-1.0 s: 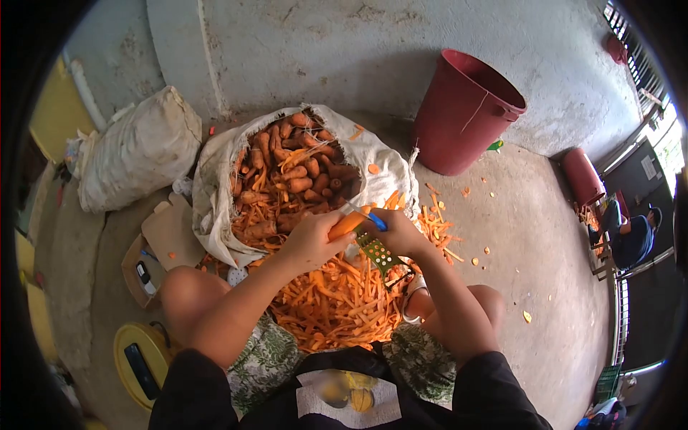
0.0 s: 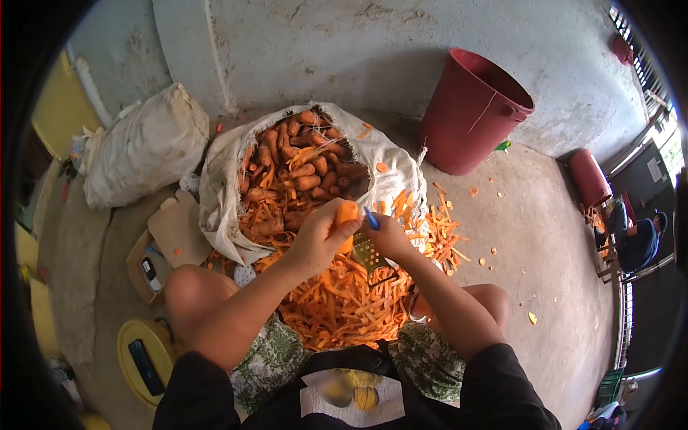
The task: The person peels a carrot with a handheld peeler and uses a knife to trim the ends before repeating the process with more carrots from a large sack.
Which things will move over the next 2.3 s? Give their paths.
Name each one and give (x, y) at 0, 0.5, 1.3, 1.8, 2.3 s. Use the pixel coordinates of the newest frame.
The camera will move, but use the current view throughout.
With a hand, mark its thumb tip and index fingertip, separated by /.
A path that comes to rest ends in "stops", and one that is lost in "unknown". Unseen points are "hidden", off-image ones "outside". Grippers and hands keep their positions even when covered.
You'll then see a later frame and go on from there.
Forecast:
peeled orange carrot: (346, 224) (347, 225) (379, 245) (367, 233) (356, 210)
small knife with blue handle: (370, 216) (374, 225) (385, 209) (391, 200) (374, 217)
green perforated peeler: (369, 256) (384, 260) (367, 280) (383, 253) (388, 253)
left hand: (361, 224)/(357, 216) (363, 233)/(360, 230) (390, 261)/(390, 239) (364, 246)/(363, 223) (366, 236)/(359, 233)
right hand: (361, 226)/(366, 229) (380, 239)/(376, 229) (352, 252)/(346, 234) (382, 215)/(383, 216) (385, 232)/(391, 226)

